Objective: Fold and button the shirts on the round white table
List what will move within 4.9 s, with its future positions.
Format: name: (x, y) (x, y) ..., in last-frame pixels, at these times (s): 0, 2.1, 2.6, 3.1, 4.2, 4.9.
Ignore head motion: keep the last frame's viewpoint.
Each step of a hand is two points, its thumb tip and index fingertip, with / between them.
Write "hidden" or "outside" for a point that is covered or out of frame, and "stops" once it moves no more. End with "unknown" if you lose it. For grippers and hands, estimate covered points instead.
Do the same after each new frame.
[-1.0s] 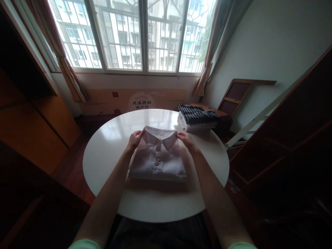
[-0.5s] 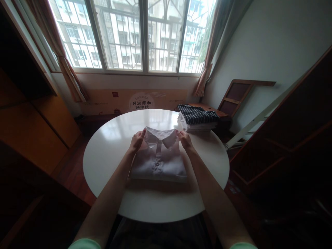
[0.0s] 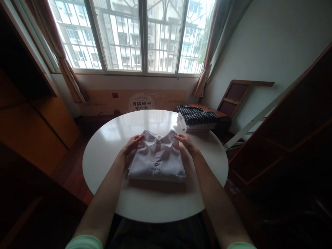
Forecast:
white collared button-up shirt: (158, 157) (158, 158) (159, 157) (159, 157) (157, 155) (158, 141)
left hand: (145, 137)/(144, 141) (142, 137)/(138, 142) (141, 136)/(139, 139) (140, 136)/(140, 139) (185, 179)/(183, 177) (155, 158)/(149, 163)

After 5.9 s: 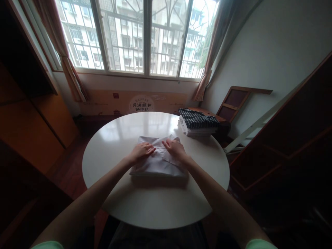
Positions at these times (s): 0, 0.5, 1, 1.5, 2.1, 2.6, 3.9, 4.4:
white collared button-up shirt: (159, 158) (161, 158) (161, 160) (162, 159) (161, 157) (159, 156) (158, 152) (158, 151)
left hand: (156, 150)/(154, 152) (143, 135)/(143, 137) (143, 138)/(142, 140) (140, 139)/(136, 139) (140, 140)/(138, 137) (142, 140)/(138, 137) (137, 138)/(136, 135) (137, 137)/(136, 136)
right hand: (162, 143)/(165, 146) (168, 132)/(173, 135) (168, 136)/(169, 138) (174, 137)/(174, 141) (176, 142)/(175, 143) (176, 142)/(177, 145) unknown

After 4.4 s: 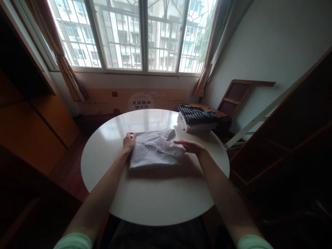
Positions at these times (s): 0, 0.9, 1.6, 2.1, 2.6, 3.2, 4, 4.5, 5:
white collared button-up shirt: (156, 149) (158, 146) (158, 148) (157, 147) (150, 143) (149, 140) (149, 141) stops
left hand: (135, 136)/(133, 134) (170, 164)/(164, 136) (168, 162)/(173, 148) (164, 158)/(172, 151) (147, 158)/(156, 151) (127, 145)/(129, 142) (130, 144)/(128, 143) (129, 145)/(127, 146) (140, 146)/(141, 141)
right hand: (173, 143)/(172, 146) (174, 134)/(170, 136) (173, 139)/(174, 139) (175, 141)/(175, 141) (172, 143)/(169, 135) (168, 141)/(170, 147) (167, 139)/(170, 145) (169, 150)/(171, 146) (158, 147)/(155, 138)

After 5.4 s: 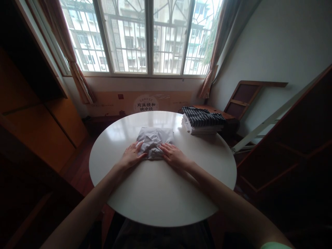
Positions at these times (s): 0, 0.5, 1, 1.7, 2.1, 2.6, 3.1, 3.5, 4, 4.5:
white collared button-up shirt: (155, 144) (154, 144) (155, 142) (155, 142) (155, 144) (158, 155) (164, 156) (160, 147) (158, 143) (158, 143)
left hand: (146, 153)/(143, 143) (144, 161)/(146, 146) (140, 147)/(142, 150) (140, 145)/(141, 151) (143, 151)/(143, 149) (131, 143)/(127, 139) (144, 154)/(141, 142) (146, 157)/(142, 140) (141, 154)/(136, 139) (141, 150)/(138, 142)
right hand: (162, 156)/(158, 147) (166, 160)/(161, 149) (169, 147)/(170, 152) (169, 146)/(173, 153) (170, 148)/(170, 151) (165, 152)/(163, 153) (178, 146)/(183, 143) (175, 145)/(180, 142) (173, 157)/(169, 150) (177, 155)/(170, 150)

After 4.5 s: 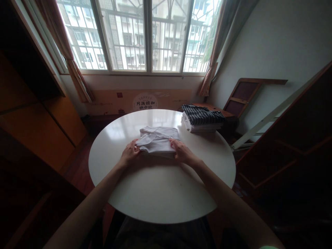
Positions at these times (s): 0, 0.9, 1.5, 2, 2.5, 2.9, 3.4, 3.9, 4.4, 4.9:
white collared button-up shirt: (158, 141) (158, 139) (163, 147) (164, 151) (163, 150) (163, 150) (163, 151) stops
left hand: (141, 148)/(138, 140) (143, 148)/(138, 140) (142, 150)/(141, 147) (143, 142)/(142, 140) (140, 142)/(142, 140) (137, 143)/(141, 140) (137, 142)/(142, 140) (141, 140)/(142, 139) (143, 152)/(141, 157) (144, 163)/(143, 167)
right hand: (177, 153)/(170, 148) (177, 143)/(172, 140) (178, 162)/(175, 160) (186, 143)/(187, 144) (183, 147)/(186, 152) (185, 147)/(188, 153) (186, 150)/(191, 154) (188, 154)/(191, 157) (188, 158)/(189, 162) (187, 157)/(188, 161)

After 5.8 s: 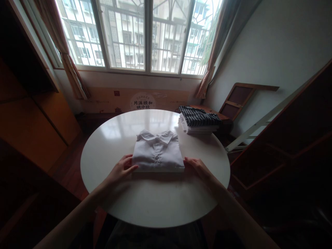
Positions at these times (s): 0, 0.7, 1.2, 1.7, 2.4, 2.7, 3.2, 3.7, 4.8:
white collared button-up shirt: (158, 152) (157, 154) (157, 155) (156, 155) (156, 155) (156, 155) (156, 153) (154, 156) (156, 138)
left hand: (139, 166)/(140, 161) (135, 165)/(133, 172) (135, 169)/(130, 175) (145, 148)/(144, 139) (145, 139)/(140, 135) (146, 140)/(137, 134) (146, 140)/(136, 131) (145, 137)/(142, 134) (145, 133)/(145, 129)
right hand: (184, 158)/(180, 165) (180, 165)/(184, 173) (177, 172)/(184, 176) (173, 145)/(175, 142) (160, 142)/(164, 137) (164, 139)/(174, 135) (165, 140)/(174, 132) (168, 137)/(167, 137) (170, 136)/(170, 131)

